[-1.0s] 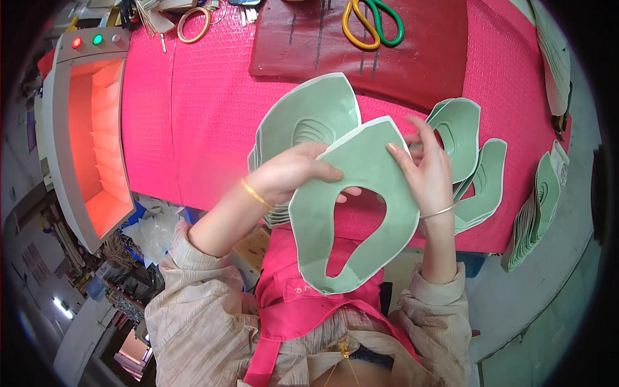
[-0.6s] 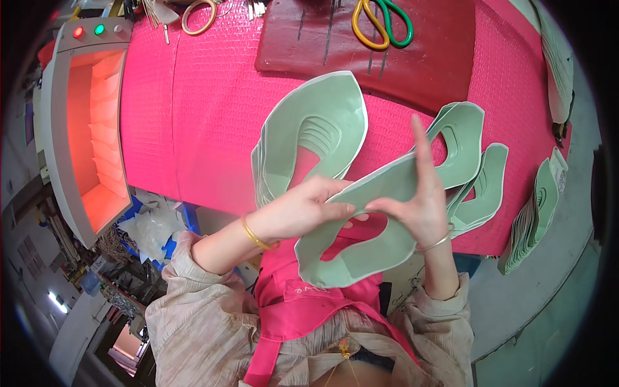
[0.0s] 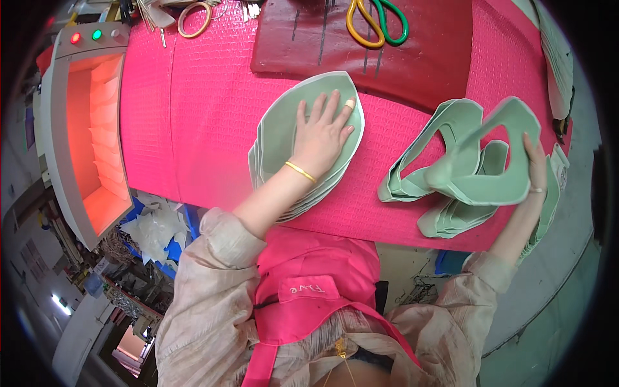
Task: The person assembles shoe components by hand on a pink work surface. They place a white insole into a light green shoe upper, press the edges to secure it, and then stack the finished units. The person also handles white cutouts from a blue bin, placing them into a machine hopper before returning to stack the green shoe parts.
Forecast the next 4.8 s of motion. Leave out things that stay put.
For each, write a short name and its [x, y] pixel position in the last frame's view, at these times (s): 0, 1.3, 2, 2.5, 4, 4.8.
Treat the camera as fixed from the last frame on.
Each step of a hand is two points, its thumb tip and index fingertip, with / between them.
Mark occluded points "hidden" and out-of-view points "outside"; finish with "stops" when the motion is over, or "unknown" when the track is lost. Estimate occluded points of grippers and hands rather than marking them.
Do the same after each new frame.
large stack of green shoe uppers: [302, 150] [279, 165] [274, 165] [275, 169] [285, 159] [285, 176]
left hand: [349, 128]/[351, 101] [263, 131]/[254, 127] [265, 129]/[251, 134] [260, 140]/[261, 122] [275, 222]/[272, 207] [266, 207]/[268, 193]
right hand: [524, 133]/[521, 126] [286, 165]/[277, 127] [313, 150]/[310, 118] [333, 146]/[343, 126] [376, 190]/[397, 177] [279, 220]/[282, 196]

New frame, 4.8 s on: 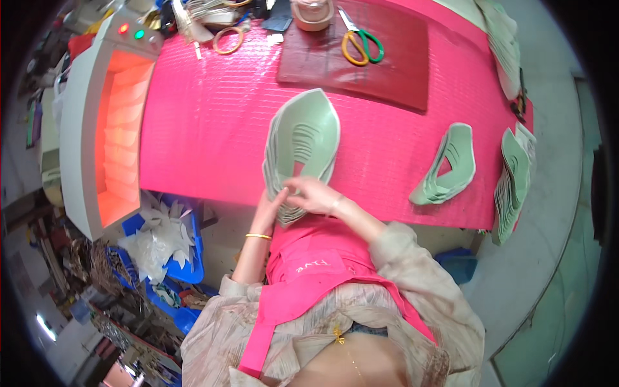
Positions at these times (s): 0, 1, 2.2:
large stack of green shoe uppers: [302, 155] [304, 145] [293, 135]
left hand: [282, 189]/[281, 183] [263, 169]/[271, 159] [161, 53]/[170, 47]
right hand: [297, 194]/[298, 175] [282, 185]/[295, 148] [309, 145]/[310, 134]

